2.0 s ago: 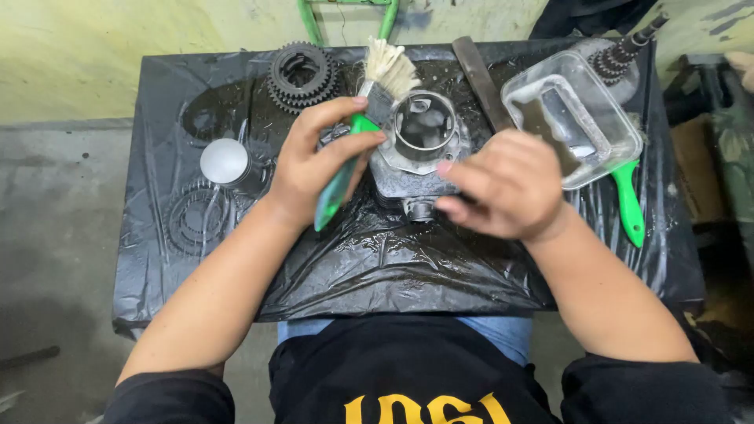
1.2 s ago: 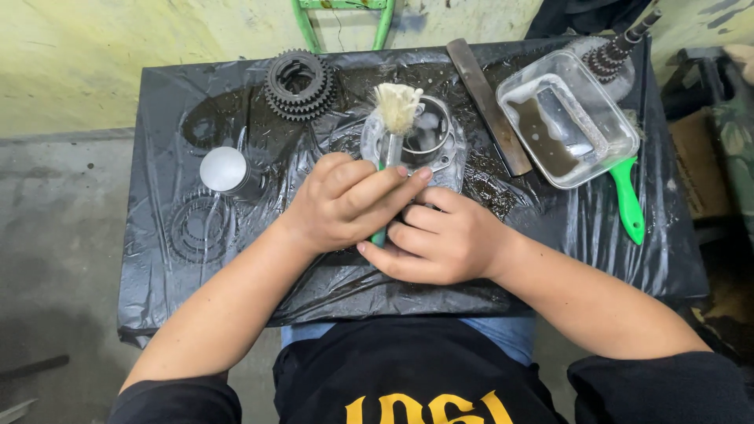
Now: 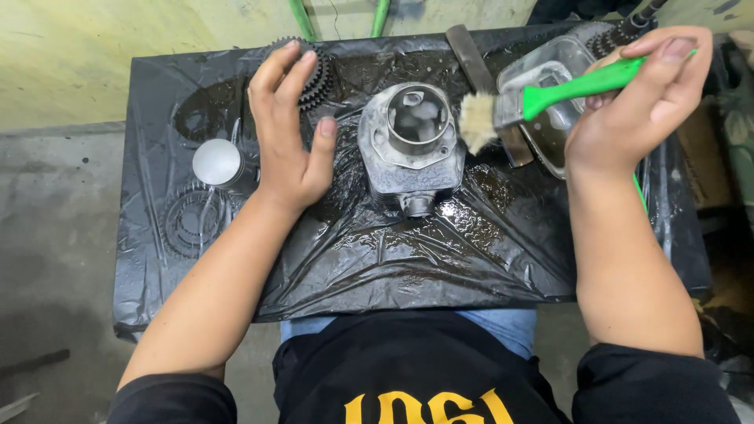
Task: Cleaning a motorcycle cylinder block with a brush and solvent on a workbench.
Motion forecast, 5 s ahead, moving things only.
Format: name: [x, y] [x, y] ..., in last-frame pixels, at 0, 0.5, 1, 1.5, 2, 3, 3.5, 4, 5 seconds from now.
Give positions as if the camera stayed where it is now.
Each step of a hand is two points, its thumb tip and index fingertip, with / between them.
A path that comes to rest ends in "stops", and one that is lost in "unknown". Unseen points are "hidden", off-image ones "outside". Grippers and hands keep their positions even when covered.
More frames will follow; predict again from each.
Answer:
green-handled paintbrush with pale bristles: [563, 92] [546, 90] [540, 103] [531, 91] [536, 110] [538, 112] [538, 106] stops
left hand: [325, 121]/[311, 59] [326, 117]/[312, 58] [326, 118]/[321, 62] [329, 118]/[327, 67] [333, 119]/[334, 71] [338, 117]/[340, 78] [340, 119]/[345, 89] [345, 117]/[358, 108] [335, 114]/[352, 97]
right hand: [685, 46]/[641, 60] [642, 32]/[602, 55] [552, 62]/[537, 91] [542, 60]/[519, 87] [539, 78]/[521, 121] [537, 79]/[525, 127] [541, 69]/[520, 114] [544, 65]/[519, 111] [543, 72]/[518, 113]

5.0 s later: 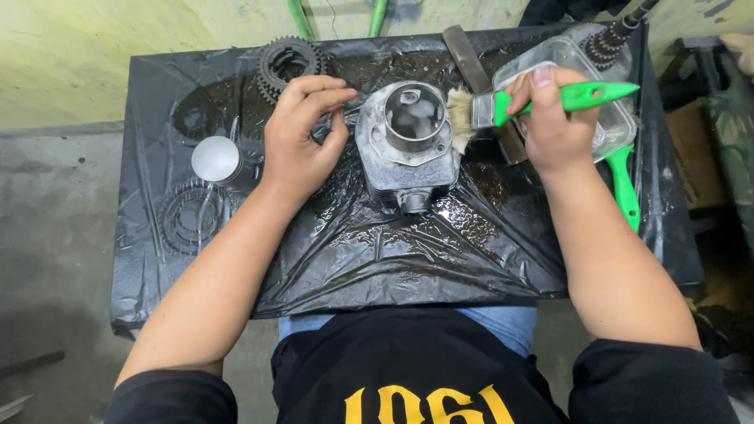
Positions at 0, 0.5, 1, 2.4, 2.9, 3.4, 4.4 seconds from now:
left hand: [336, 110]/[352, 94] [340, 110]/[353, 93] [332, 115]/[351, 93] [339, 113]/[331, 102] [323, 107]/[305, 91] [326, 107]/[308, 89] [306, 86]/[311, 126]
right hand: [539, 70]/[514, 111] [540, 70]/[518, 111] [548, 61]/[520, 103] [548, 59]/[522, 105] [553, 66]/[546, 71] [544, 56]/[511, 99] [528, 70]/[508, 112]

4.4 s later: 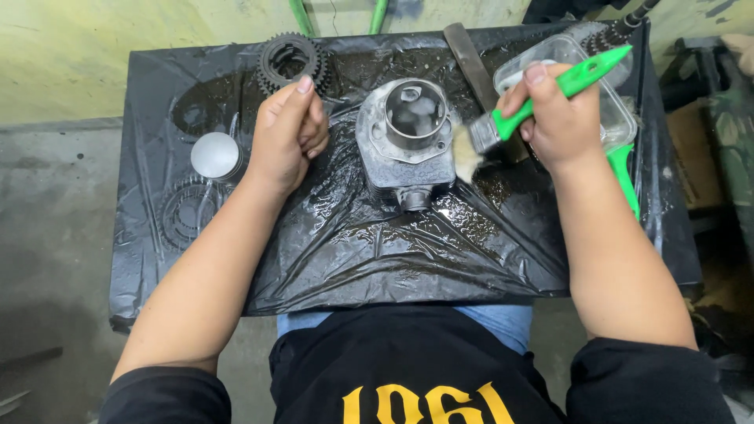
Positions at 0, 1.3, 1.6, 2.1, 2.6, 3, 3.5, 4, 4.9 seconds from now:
green-handled paintbrush with pale bristles: [531, 106] [524, 100] [534, 106] [534, 97] [528, 102] [527, 107] [523, 124] [528, 103] [528, 99]
left hand: [307, 83]/[312, 123] [335, 98]/[306, 117] [333, 91]/[321, 93] [318, 84]/[326, 74] [314, 85]/[324, 73] [315, 84]/[325, 75] [317, 87]/[322, 69] [323, 91]/[330, 76] [328, 96]/[334, 73]
right hand: [530, 68]/[509, 110] [529, 66]/[502, 107] [544, 64]/[514, 116] [547, 54]/[519, 103] [540, 61]/[512, 107] [536, 69]/[504, 111] [516, 83]/[496, 136] [541, 60]/[507, 104] [541, 60]/[504, 102]

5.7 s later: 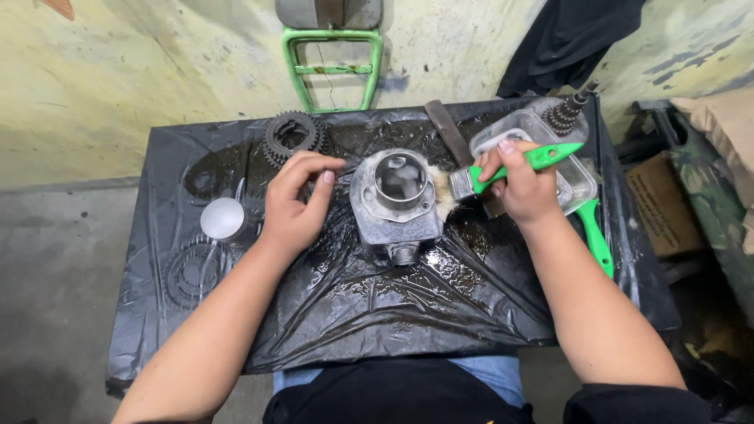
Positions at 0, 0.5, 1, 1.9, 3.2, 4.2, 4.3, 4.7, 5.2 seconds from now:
green-handled paintbrush with pale bristles: [501, 171] [495, 160] [496, 175] [493, 174] [492, 179] [488, 181] [489, 181] [491, 180] [492, 186]
left hand: [328, 169]/[342, 161] [331, 184]/[346, 181] [340, 196]/[354, 193] [348, 206]/[363, 204] [344, 200]/[353, 174] [357, 229]/[350, 159] [363, 232]/[348, 155] [377, 253]/[342, 157] [383, 261]/[334, 140]
right hand: [502, 137]/[482, 175] [508, 131]/[480, 162] [501, 140]/[480, 179] [496, 142]/[478, 177] [495, 146]/[478, 183] [486, 158]/[471, 191] [485, 157]/[472, 189] [490, 156]/[474, 183] [491, 158]/[474, 188]

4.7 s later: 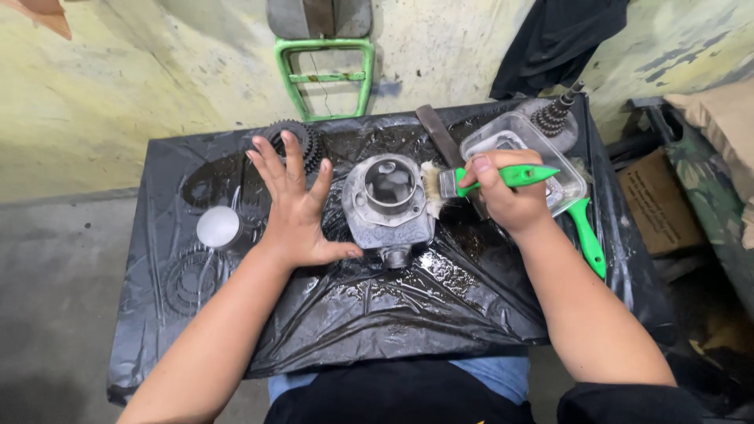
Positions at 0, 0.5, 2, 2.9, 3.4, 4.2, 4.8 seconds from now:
left hand: [371, 255]/[332, 162] [376, 263]/[324, 145] [337, 112]/[303, 128] [303, 196]/[296, 160] [320, 189]/[309, 159] [227, 240]/[240, 242] [287, 300]/[315, 295]
right hand: [478, 157]/[464, 184] [480, 159]/[465, 189] [469, 147]/[459, 165] [468, 162]/[456, 188] [459, 161]/[451, 188] [466, 160]/[459, 185] [467, 148]/[454, 178]

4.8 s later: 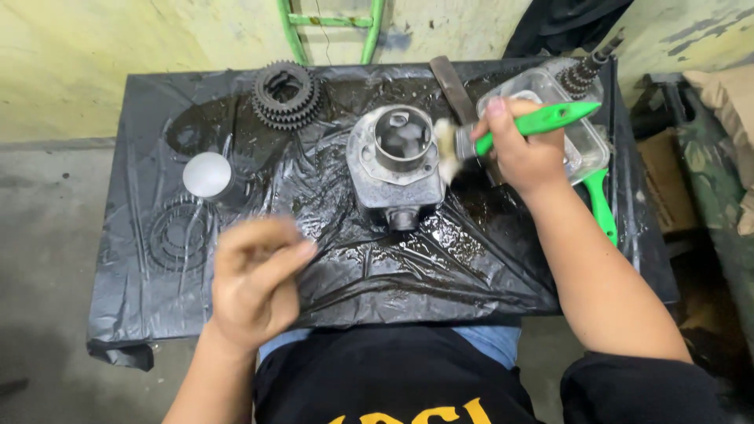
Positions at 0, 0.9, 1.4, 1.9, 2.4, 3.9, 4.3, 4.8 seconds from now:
left hand: [285, 255]/[319, 249] [347, 141]/[361, 96] [298, 134]/[324, 115] [308, 258]/[332, 245] [308, 284]/[311, 270] [344, 113]/[352, 104] [348, 108]/[358, 96] [369, 61]/[384, 50]
right hand: [492, 98]/[473, 134] [494, 114]/[474, 143] [499, 102]/[477, 135] [493, 113]/[479, 141] [487, 118]/[475, 139] [492, 109]/[477, 137] stops

